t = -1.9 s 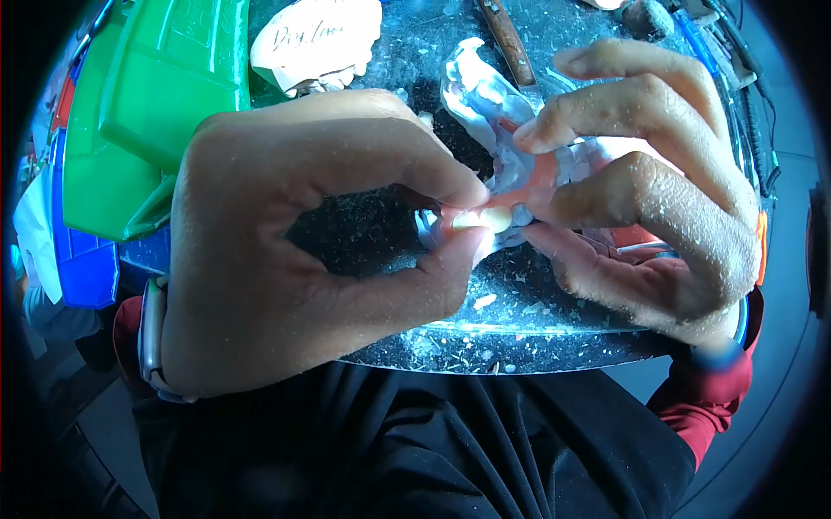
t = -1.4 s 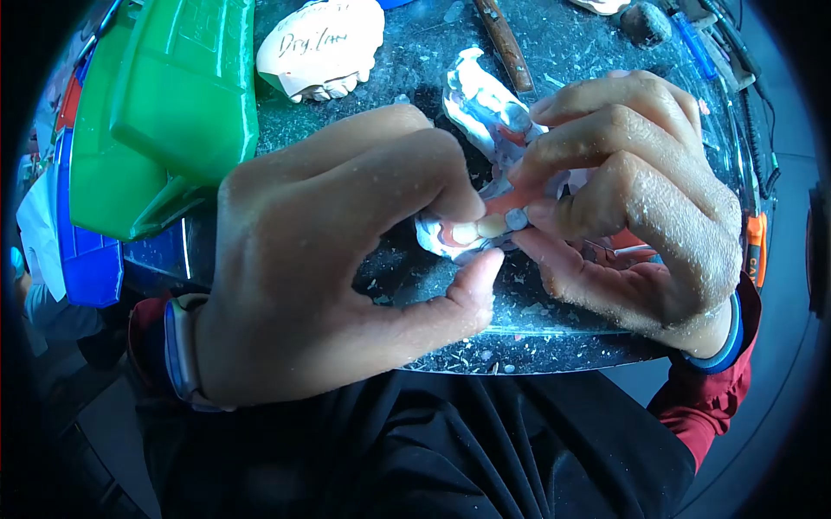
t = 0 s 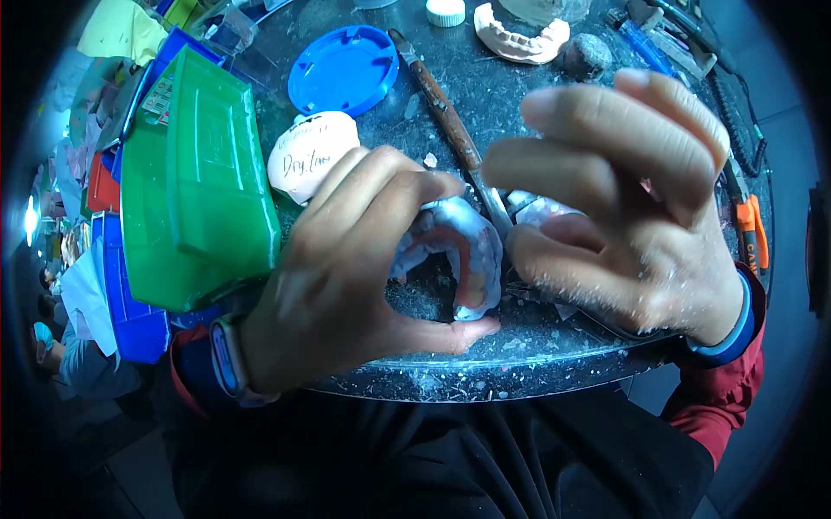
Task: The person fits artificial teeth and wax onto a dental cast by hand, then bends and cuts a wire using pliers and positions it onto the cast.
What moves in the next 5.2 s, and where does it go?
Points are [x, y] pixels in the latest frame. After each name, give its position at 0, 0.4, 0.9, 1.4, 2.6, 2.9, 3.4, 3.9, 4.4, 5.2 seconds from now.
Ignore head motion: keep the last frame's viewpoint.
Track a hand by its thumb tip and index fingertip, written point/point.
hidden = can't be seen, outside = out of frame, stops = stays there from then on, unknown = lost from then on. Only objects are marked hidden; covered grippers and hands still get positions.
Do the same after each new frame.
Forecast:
pale blue dental cast: [454, 247] [465, 270] [495, 268] [453, 250] [439, 246] [458, 222] [450, 226] [458, 229] [453, 233] [451, 234]
pink wax piece with artificial teeth: [470, 276] [495, 308] [553, 287] [526, 270] [495, 248] [497, 244] hidden hidden hidden [493, 247]
left hand: [449, 316]/[455, 184] [500, 381]/[474, 206] [492, 308]/[501, 210] [466, 286]/[467, 191] [437, 284]/[442, 218] [448, 288]/[468, 227] [448, 287]/[441, 236] [444, 296]/[435, 239] [448, 295]/[448, 245] [447, 276]/[449, 224]
right hand: [559, 251]/[553, 244] [544, 279]/[556, 245] [548, 257]/[564, 217] [563, 288]/[511, 225] [515, 260]/[526, 221] [520, 256]/[525, 212] [514, 282]/[497, 227] [516, 299]/[491, 232] [502, 291]/[497, 240] [506, 252]/[524, 227]

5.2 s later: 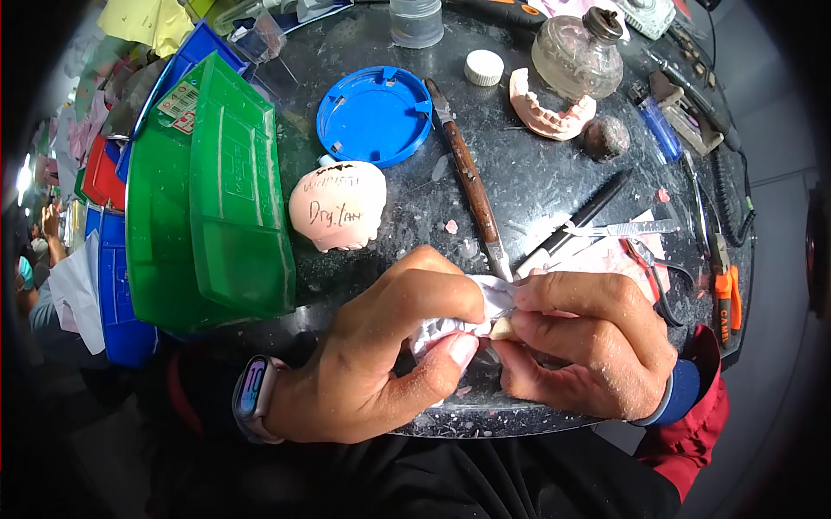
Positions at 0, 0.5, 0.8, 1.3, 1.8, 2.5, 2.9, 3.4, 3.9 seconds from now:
pale blue dental cast: [467, 315] [465, 318] [461, 317] [462, 320] [475, 331] [488, 333] [501, 334] [486, 325] [484, 322]
pink wax piece with artificial teeth: [500, 330] [502, 319] [504, 319] [502, 334] [500, 349] [504, 356] [506, 360] [503, 348] [506, 336]
left hand: [457, 347]/[471, 314] [465, 347]/[468, 304] [466, 349]/[471, 310] [467, 356]/[470, 309] [445, 358]/[473, 330] [448, 372]/[472, 329] [455, 373]/[485, 341] [450, 357]/[471, 324] [450, 349]/[470, 316]
right hand: [508, 331]/[529, 321] [517, 343]/[531, 311] [504, 331]/[523, 303] [504, 339]/[508, 312] [501, 352]/[511, 325] [515, 371]/[509, 344] [499, 356]/[524, 331] [498, 360]/[531, 351] [507, 337]/[525, 332]

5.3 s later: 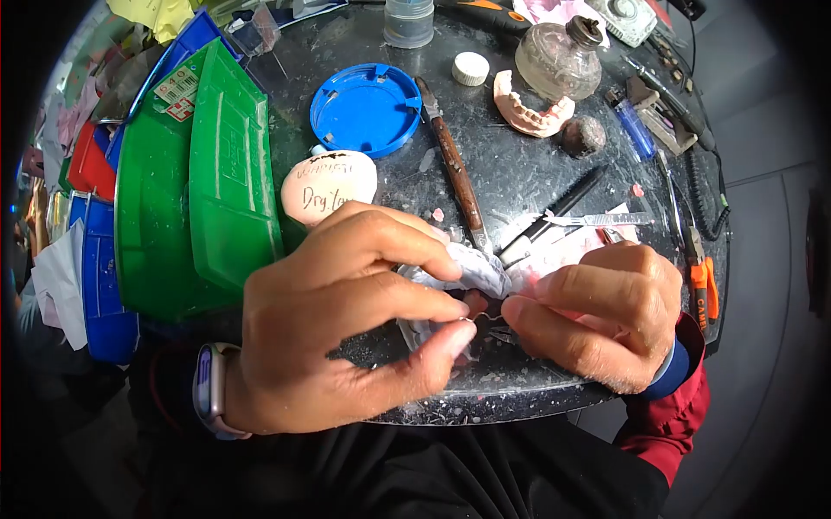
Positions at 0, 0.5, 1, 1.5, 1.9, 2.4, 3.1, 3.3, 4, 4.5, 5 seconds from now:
pale blue dental cast: [454, 275] [454, 275] [454, 275] [454, 275] [454, 275] [454, 275] [454, 275] [454, 275] [454, 275] [454, 275] [436, 290]
small bent wire clasp: [484, 317] [436, 452] outside outside outside outside hidden hidden [485, 443] hidden hidden
small dark-handled pliers: [625, 249] [625, 249] [628, 252] [578, 494] [550, 505] [546, 503] [550, 504] [552, 499] [649, 274] stops
left hand: [433, 334]/[443, 315] [415, 483]/[383, 467] outside outside outside outside outside outside [437, 454]/[453, 459] [424, 386]/[389, 365] [439, 357]/[465, 231]
right hand: [530, 328]/[511, 313] [622, 313]/[645, 306] [638, 289]/[656, 280] outside/[572, 484] outside/[536, 497] outside/[535, 495] outside/[530, 486] outside/[527, 480] [638, 358]/[657, 350] [506, 306]/[508, 293] [506, 274]/[499, 253]

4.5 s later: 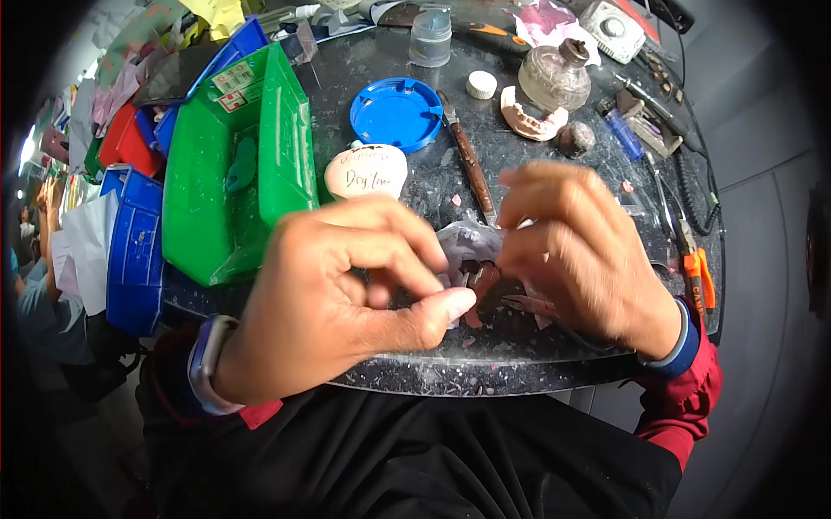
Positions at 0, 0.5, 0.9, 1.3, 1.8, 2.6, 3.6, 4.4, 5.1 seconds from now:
pale blue dental cast: [467, 244] [456, 264] [468, 269] [476, 259] [477, 260] [468, 273] [472, 278] [477, 280] [472, 284]
left hand: [455, 315]/[425, 302] [459, 323]/[482, 210] [472, 336]/[493, 217] [478, 315]/[505, 250] [483, 331]/[504, 237] [478, 360]/[497, 236] [483, 356]/[494, 240] [486, 353]/[507, 256] [479, 368]/[499, 243]
right hand: [517, 264]/[519, 244] [515, 252]/[509, 229] [516, 258]/[522, 232] [516, 256]/[528, 242] [511, 272]/[520, 244] [499, 280]/[518, 247] [502, 281]/[508, 258] [503, 288]/[513, 266] [551, 257]/[565, 230]

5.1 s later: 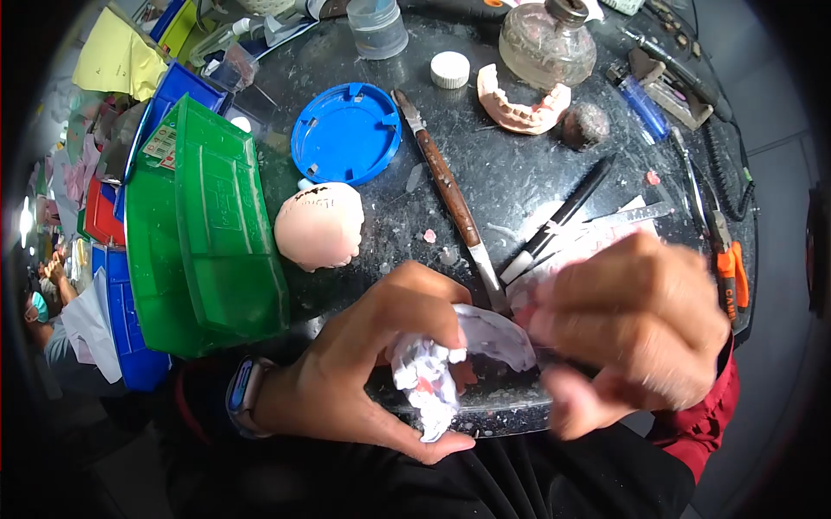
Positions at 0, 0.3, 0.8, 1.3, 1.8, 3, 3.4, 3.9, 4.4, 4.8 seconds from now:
pale blue dental cast: [444, 357] [436, 343] [430, 332] [363, 294] [386, 313] [399, 345] [402, 345] [407, 346] [408, 353] [407, 335]
pink wax piece with artificial teeth: [464, 375] [464, 375] [464, 375] [452, 342] [434, 294] [452, 347] [458, 353] [466, 361] [474, 368] [467, 349]
left hand: [457, 441]/[461, 334] [458, 442]/[444, 317] [460, 444]/[436, 293] [442, 423]/[344, 247] [456, 410]/[373, 277] [454, 414]/[409, 339] [457, 425]/[377, 337] [451, 431]/[385, 359] [450, 419]/[359, 360] [445, 387]/[357, 311]
right hand: [535, 347]/[556, 316] [666, 304]/[661, 290] [686, 266]/[688, 238] [513, 375]/[483, 353] [447, 313]/[440, 296] [435, 384]/[440, 327] [429, 395]/[421, 348] [433, 396]/[425, 350] [441, 404]/[467, 346] [436, 386]/[453, 290]

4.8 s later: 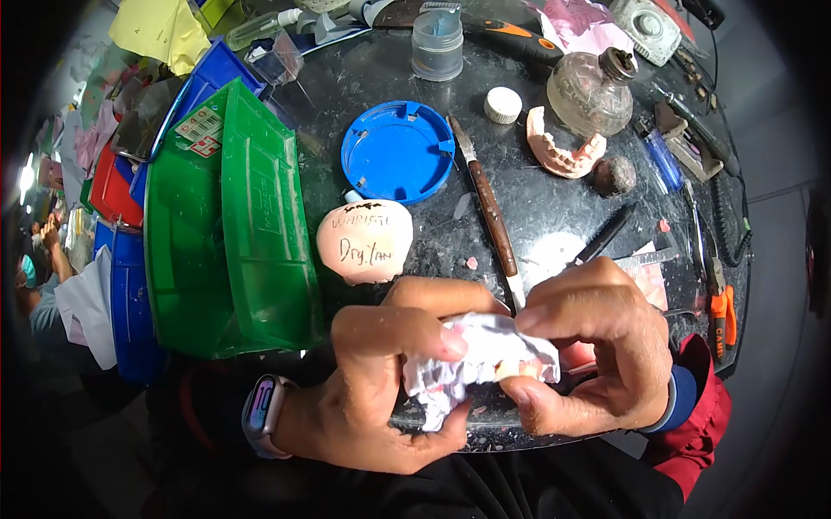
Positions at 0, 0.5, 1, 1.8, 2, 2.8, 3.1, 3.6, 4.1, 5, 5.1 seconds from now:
pale blue dental cast: [474, 357] [448, 372] [434, 370] [432, 366] [434, 373] [432, 427] [431, 434] [430, 437] [430, 433] [436, 397] [440, 389]
pink wax piece with artificial teeth: [517, 370] [488, 394] [484, 401] [478, 395] [475, 409] [452, 481] [447, 489] [445, 493] [450, 485] [466, 437] [468, 420]
small bent wire clasp: hidden [460, 380] [450, 379] [453, 368] [453, 378] [454, 456] [455, 461] [470, 449] [470, 446] [489, 398] [495, 394]
left hand: [485, 403]/[453, 337] [460, 407]/[432, 273] [462, 409]/[416, 273] [446, 400]/[432, 265] [448, 420]/[437, 251] [432, 491]/[484, 290] [426, 497]/[485, 293] [415, 501]/[490, 310] [417, 494]/[489, 306] [449, 443]/[474, 309] [452, 436]/[474, 337]
right hand: [492, 402]/[531, 321] [468, 448]/[501, 347] [472, 443]/[482, 376] [475, 446]/[485, 354] [494, 439]/[495, 365] [481, 488]/[481, 424] [485, 439]/[477, 422] [470, 442]/[467, 425] [467, 446]/[470, 423] [497, 412]/[503, 389] [502, 399]/[510, 377]

